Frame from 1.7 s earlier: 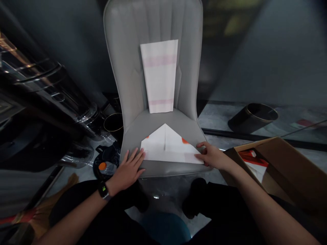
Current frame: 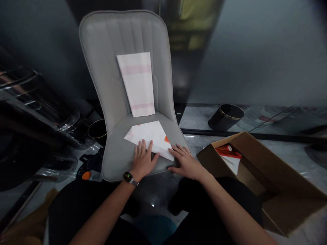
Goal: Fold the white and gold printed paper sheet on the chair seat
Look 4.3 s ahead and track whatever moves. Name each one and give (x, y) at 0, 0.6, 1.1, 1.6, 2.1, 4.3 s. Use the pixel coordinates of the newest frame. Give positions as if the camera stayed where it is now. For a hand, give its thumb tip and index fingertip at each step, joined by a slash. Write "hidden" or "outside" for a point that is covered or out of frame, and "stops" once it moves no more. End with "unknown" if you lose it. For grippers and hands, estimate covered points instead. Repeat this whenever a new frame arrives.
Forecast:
left hand: (158, 156)/(152, 143) (151, 164)/(155, 153) (153, 165)/(155, 165) (151, 161)/(151, 154) (152, 165)/(155, 164) (152, 170)/(156, 164)
right hand: (169, 169)/(167, 150) (166, 166)/(159, 162) (162, 162)/(159, 160) (158, 154)/(157, 155) (158, 155)/(156, 155) (162, 151)/(161, 147)

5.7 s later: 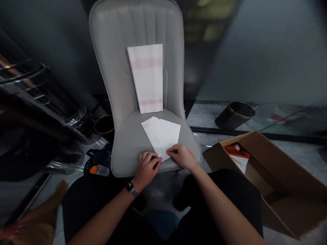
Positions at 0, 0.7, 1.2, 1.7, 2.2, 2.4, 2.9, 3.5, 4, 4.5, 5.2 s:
left hand: (159, 161)/(163, 160) (160, 163)/(164, 161) (161, 165)/(164, 160) (160, 166)/(165, 160) (159, 172)/(164, 161) (158, 171)/(164, 162) (157, 166)/(159, 156) (158, 166)/(162, 161) (158, 163)/(161, 158) (160, 163)/(162, 159) (160, 166)/(165, 161)
right hand: (167, 153)/(166, 153) (168, 152)/(166, 152) (167, 168)/(166, 156) (168, 171)/(167, 156) (167, 171)/(167, 156) (170, 160)/(168, 155) (172, 157)/(168, 157) (173, 165)/(167, 162) (172, 171)/(164, 164) (167, 164)/(166, 160) (171, 156)/(169, 154)

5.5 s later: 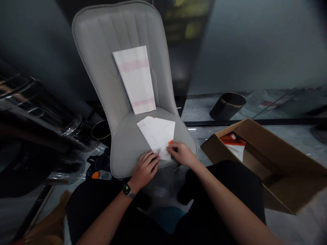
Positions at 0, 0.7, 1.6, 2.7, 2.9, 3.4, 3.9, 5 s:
right hand: (167, 149)/(166, 149) (165, 151)/(161, 149) (172, 155)/(165, 153) (168, 171)/(160, 162) (167, 162)/(165, 154) (161, 156)/(163, 159) (161, 154)/(164, 158) (165, 168)/(162, 153)

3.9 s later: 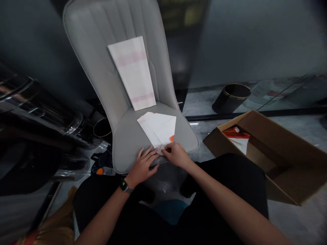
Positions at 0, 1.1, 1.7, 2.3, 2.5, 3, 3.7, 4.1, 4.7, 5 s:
white and gold printed paper sheet: (158, 129) (158, 131) (158, 131) (158, 130) (158, 130) (158, 130) (158, 130) (156, 126) (138, 120) (140, 128)
left hand: (157, 164)/(161, 155) (158, 165)/(163, 152) (160, 166)/(164, 151) (157, 166)/(163, 154) (156, 166)/(162, 153) (163, 167)/(165, 149) (163, 154)/(165, 149) (161, 149)/(164, 146) (110, 126)/(112, 125) (118, 137)/(118, 135)
right hand: (162, 150)/(165, 154) (166, 163)/(163, 149) (166, 158)/(162, 145) (168, 152)/(163, 144) (166, 151)/(163, 145) (166, 153)/(164, 144) (181, 137)/(175, 133) (181, 119)/(179, 118) (177, 117)/(173, 118) (158, 133)/(158, 129)

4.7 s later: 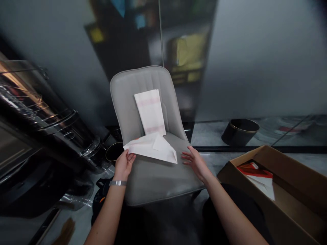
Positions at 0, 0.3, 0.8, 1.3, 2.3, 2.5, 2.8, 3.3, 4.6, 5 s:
white and gold printed paper sheet: (153, 148) (154, 155) (154, 157) (155, 156) (156, 158) (156, 159) (156, 161) (156, 161) (157, 159) (157, 167)
left hand: (129, 151)/(131, 150) (133, 162)/(133, 160) (137, 163)/(139, 159) (143, 168)/(139, 160) (135, 161)/(136, 154) (136, 162)/(137, 155) (137, 162)/(137, 154) (136, 164)/(137, 154) (139, 169)/(142, 168) (134, 179)/(140, 171)
right hand: (189, 148)/(184, 148) (171, 162)/(170, 158) (171, 172)/(168, 166) (172, 173)/(168, 165) (173, 163)/(170, 153) (172, 164)/(170, 155) (169, 164)/(173, 151) (172, 171)/(170, 152) (177, 164)/(174, 165) (184, 176)/(174, 169)

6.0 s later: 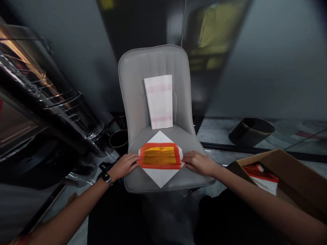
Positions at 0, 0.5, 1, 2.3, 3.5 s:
white and gold printed paper sheet: (160, 157) (157, 143) (164, 160) (164, 162) (164, 164)
left hand: (139, 163)/(142, 160) (134, 143)/(136, 144) (145, 148)/(145, 148) (145, 159)/(143, 161) (141, 154)/(143, 151)
right hand: (185, 165)/(181, 165) (181, 148)/(181, 150) (181, 150)/(183, 149) (181, 158)/(182, 159) (180, 158)/(181, 156)

